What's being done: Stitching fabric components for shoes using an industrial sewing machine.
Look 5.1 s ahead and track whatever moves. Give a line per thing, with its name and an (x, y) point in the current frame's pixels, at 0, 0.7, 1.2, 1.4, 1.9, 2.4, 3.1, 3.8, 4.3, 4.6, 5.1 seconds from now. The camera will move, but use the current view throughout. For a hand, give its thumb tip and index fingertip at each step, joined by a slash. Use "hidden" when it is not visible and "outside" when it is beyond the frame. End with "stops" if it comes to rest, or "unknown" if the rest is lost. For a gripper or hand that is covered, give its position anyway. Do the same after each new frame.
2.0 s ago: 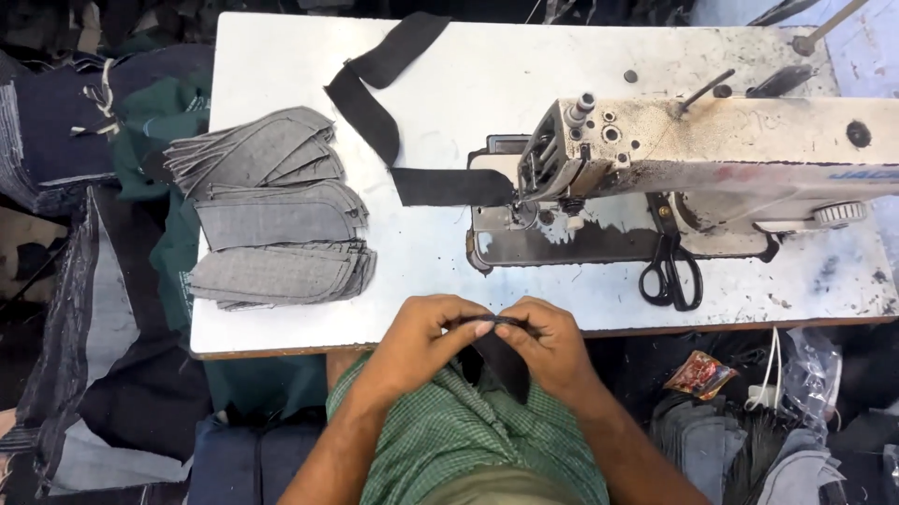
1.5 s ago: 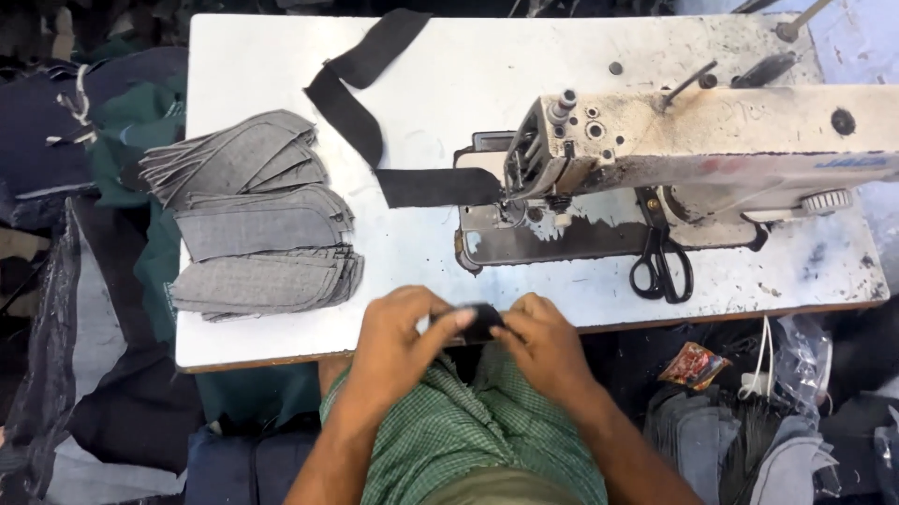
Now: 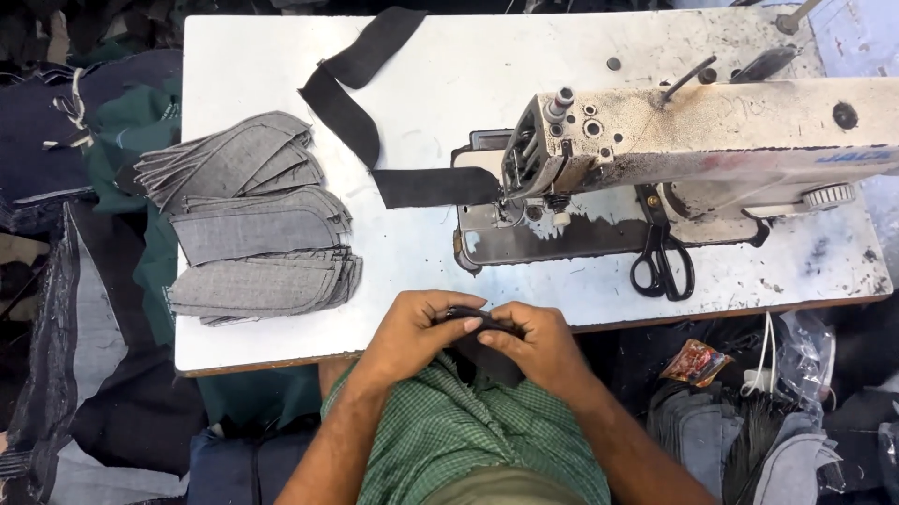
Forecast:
dark curved fabric piece: (487, 351) (497, 360) (481, 347) (491, 337) (495, 300) (502, 303) (502, 283) (490, 240) stops
left hand: (472, 322)/(479, 309) (482, 327)/(488, 313) (480, 294)/(476, 295) (482, 281)/(485, 279) (504, 237)/(490, 235) (503, 283)/(505, 252) (501, 261)/(502, 224) (500, 310)/(503, 277) (496, 309)/(488, 290) (493, 309)/(489, 304) (492, 324)/(491, 303)
right hand: (483, 337)/(485, 324) (491, 333)/(490, 328) (489, 327)/(485, 317) (496, 311)/(496, 306) (511, 300)/(512, 263) (525, 270)/(524, 252) (518, 242)/(505, 215) (524, 263)/(518, 236) (515, 273)/(502, 259) (517, 301)/(503, 285) (522, 323)/(506, 303)

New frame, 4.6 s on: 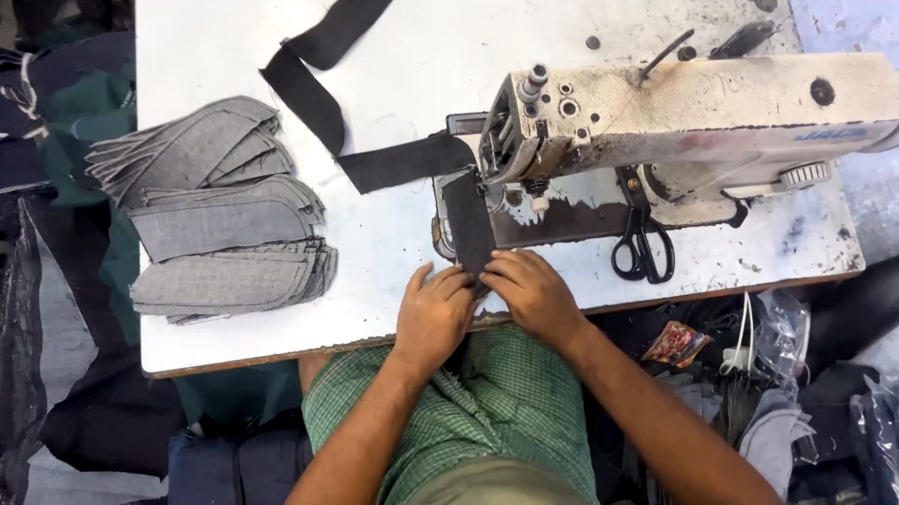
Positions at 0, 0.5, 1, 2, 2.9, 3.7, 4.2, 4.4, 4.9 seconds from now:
dark curved fabric piece: (469, 227) (472, 228) (472, 227) (470, 227) (454, 173) (423, 150) (422, 164) (424, 164) (446, 167)
stitched dark fabric piece: (405, 163) (405, 163) (405, 163) (405, 163) (405, 163) (405, 163) (405, 163) (405, 163) (367, 119)
stitched dark fabric piece: (303, 98) (303, 98) (303, 98) (303, 98) (303, 98) (303, 98) (303, 98) (303, 98) (288, 81)
left hand: (476, 299)/(472, 294) (475, 314)/(474, 293) (470, 308)/(473, 297) (469, 299)/(474, 283) (444, 250)/(457, 232) (463, 239)/(463, 205) (477, 231)/(469, 192) (477, 228)/(468, 188) (416, 144)/(348, 122)
right hand: (501, 290)/(486, 274) (505, 312)/(490, 293) (488, 303)/(490, 291) (500, 320)/(486, 296) (480, 263)/(468, 236) (485, 229)/(472, 206) (494, 222)/(484, 196) (493, 224)/(486, 201) (490, 255)/(493, 226)

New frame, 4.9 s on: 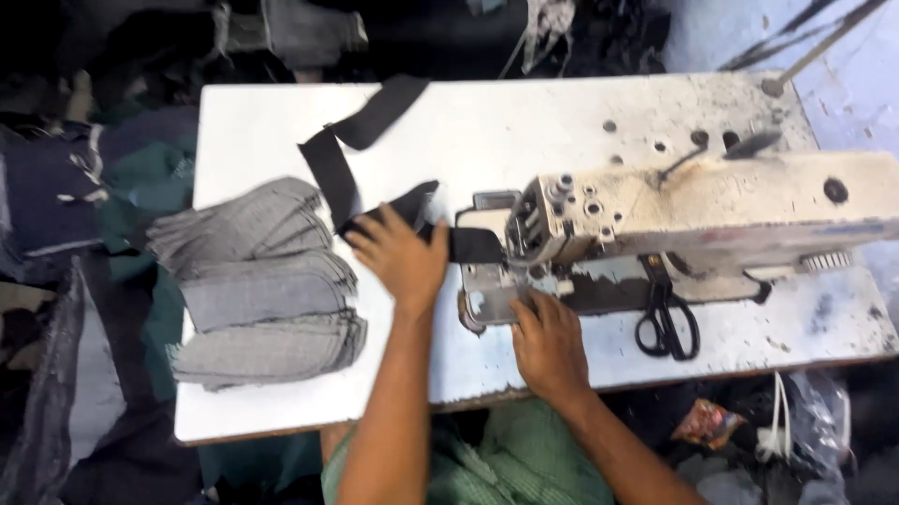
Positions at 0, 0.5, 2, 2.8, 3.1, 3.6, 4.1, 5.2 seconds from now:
dark curved fabric piece: (471, 245) (457, 220) stops
dark curved fabric piece with gray reverse: hidden hidden (266, 349) (471, 371) (469, 356) (471, 381) (498, 418) (468, 418)
stitched dark fabric piece: (400, 209) (429, 138) stops
left hand: (443, 223)/(380, 204) (378, 236)/(362, 214) (266, 355)/(263, 354) (455, 369)/(459, 366) (459, 372)/(463, 347) (444, 359)/(452, 317) (472, 384)/(468, 369) (433, 367)/(448, 371)
right hand: (513, 331)/(516, 302) (513, 330)/(518, 297) (503, 337)/(510, 309) (480, 381)/(494, 347) (476, 380)/(474, 352) (495, 363)/(491, 347) (491, 346)/(493, 340) (485, 387)/(472, 376)

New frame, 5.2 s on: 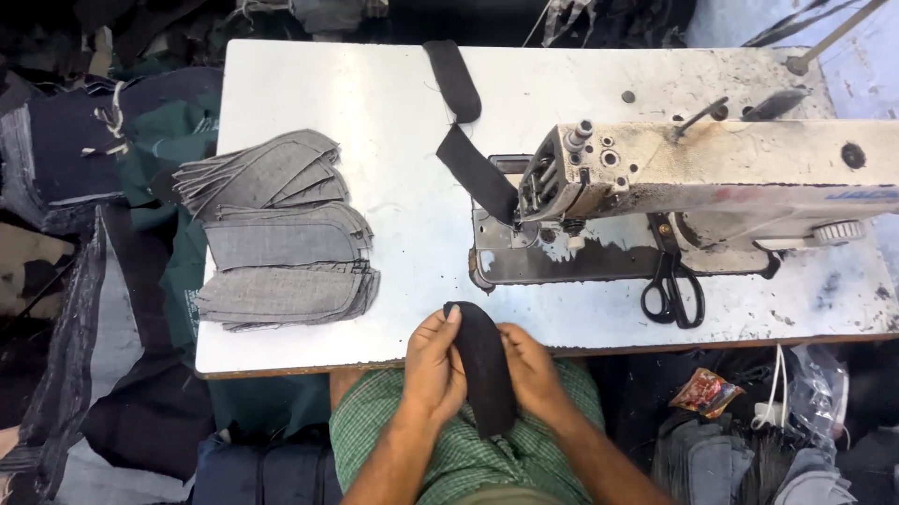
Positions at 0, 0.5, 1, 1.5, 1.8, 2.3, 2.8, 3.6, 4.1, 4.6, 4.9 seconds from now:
dark curved fabric piece with gray reverse: (482, 365) (503, 365) (512, 375) (510, 369) (500, 355) (508, 331) (513, 325) (511, 324) (514, 309) (513, 315) (514, 301)
left hand: (451, 313)/(466, 316) (481, 328)/(476, 303) (490, 325)/(485, 319) (494, 333)/(495, 320) (492, 315)/(486, 312) (515, 401)/(516, 382) (507, 298)/(509, 293) (511, 279)/(512, 275) (521, 255)/(522, 249) (516, 270)/(517, 265) (504, 279)/(514, 250)
right hand: (499, 339)/(486, 330) (506, 329)/(501, 325) (504, 336)/(496, 322) (505, 343)/(502, 338) (507, 343)/(499, 340) (526, 316)/(510, 302) (505, 312)/(511, 295) (510, 298)/(508, 302) (515, 309)/(525, 284) (515, 302)/(524, 271) (533, 257)/(522, 234)

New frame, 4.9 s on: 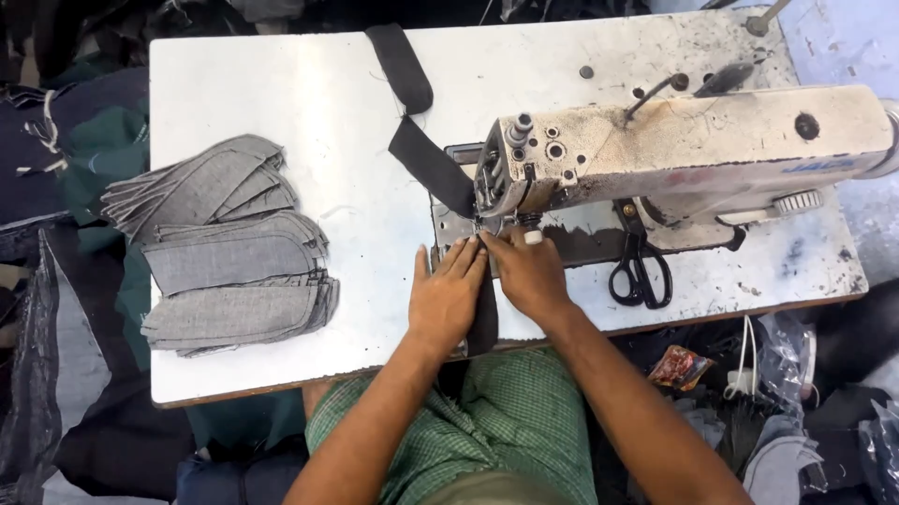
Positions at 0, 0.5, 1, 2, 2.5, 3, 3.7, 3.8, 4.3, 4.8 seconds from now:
dark curved fabric piece with gray reverse: (482, 302) (479, 292) (479, 280) (470, 260) (470, 265) (471, 267) (455, 218) (454, 216) (440, 195) (424, 195)
left hand: (470, 280)/(479, 250) (466, 269)/(478, 239) (467, 266)/(475, 238) (477, 327)/(473, 314) (477, 334)/(472, 325) (471, 330)/(476, 303) (449, 289)/(461, 278) (447, 284)/(458, 270) (454, 279)/(463, 243) (473, 267)/(467, 229)
right hand: (498, 256)/(485, 232) (501, 259)/(485, 236) (505, 273)/(495, 250) (502, 300)/(488, 286) (498, 322)/(487, 309) (504, 351)/(488, 330) (481, 306)/(472, 285) (480, 301)/(470, 279) (486, 275)/(474, 249) (489, 261)/(479, 234)

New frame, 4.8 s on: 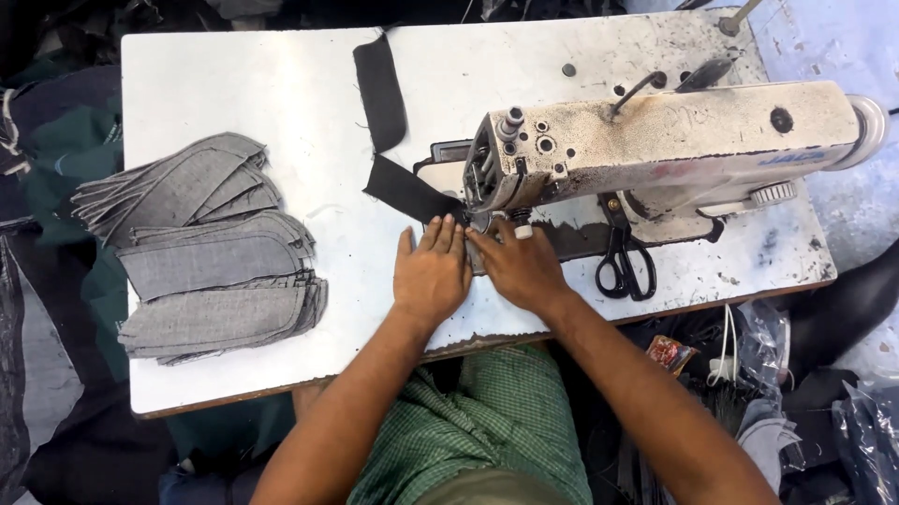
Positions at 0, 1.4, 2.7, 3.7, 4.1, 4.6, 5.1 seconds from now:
dark curved fabric piece with gray reverse: hidden (259, 250) (485, 351) (460, 364) (481, 368) (470, 348) (478, 337)
left hand: (465, 264)/(457, 226) (257, 246)/(253, 245) (448, 323)/(458, 294) (431, 314)/(449, 321) (460, 336)/(458, 322) (443, 311)/(437, 303) (461, 367)/(455, 339)
right hand: (480, 257)/(470, 231) (470, 297)/(474, 269) (505, 304)/(498, 286) (489, 327)/(475, 312) (480, 331)/(479, 324) (481, 340)/(476, 335) (493, 315)/(481, 304)

